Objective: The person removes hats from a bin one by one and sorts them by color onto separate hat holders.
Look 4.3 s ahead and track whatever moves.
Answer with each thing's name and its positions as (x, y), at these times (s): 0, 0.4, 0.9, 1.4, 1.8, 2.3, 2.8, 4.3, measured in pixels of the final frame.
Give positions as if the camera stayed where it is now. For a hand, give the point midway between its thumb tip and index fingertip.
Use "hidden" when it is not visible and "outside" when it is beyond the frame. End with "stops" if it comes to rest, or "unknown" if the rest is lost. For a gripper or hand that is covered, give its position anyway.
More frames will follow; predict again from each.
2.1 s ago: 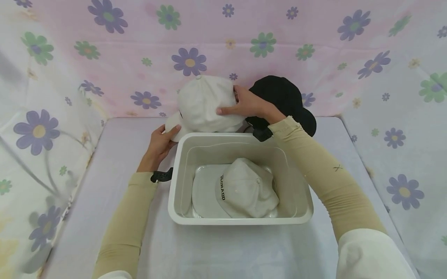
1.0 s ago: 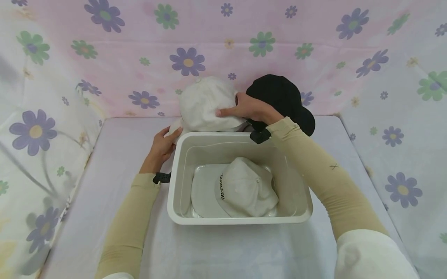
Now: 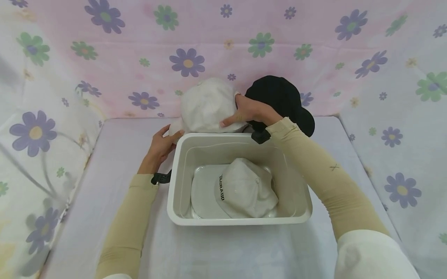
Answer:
left hand: (172, 127) (171, 127) (170, 128) (171, 126) (166, 130) (158, 113) (204, 105) (266, 172)
right hand: (222, 110) (222, 110) (220, 106) (222, 110) (222, 109) (237, 106) (285, 144) (284, 189)

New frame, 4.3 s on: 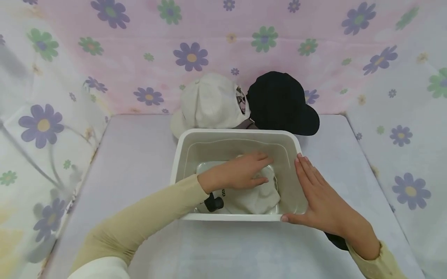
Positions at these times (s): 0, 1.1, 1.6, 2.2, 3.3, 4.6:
white cap with black lettering: (246, 195) (247, 193) (248, 193) (246, 193) (250, 182) (215, 90)
left hand: (267, 171) (256, 185) (259, 183) (254, 189) (258, 165) (209, 60)

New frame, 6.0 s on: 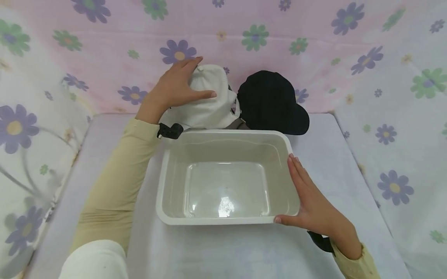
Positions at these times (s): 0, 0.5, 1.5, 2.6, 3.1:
white cap with black lettering: (199, 98) (194, 95) (194, 95) (190, 94) (190, 96)
left hand: (204, 74) (163, 59) (149, 116) (152, 112) (151, 107)
right hand: (277, 189) (277, 189) (278, 189) (213, 77) (211, 80)

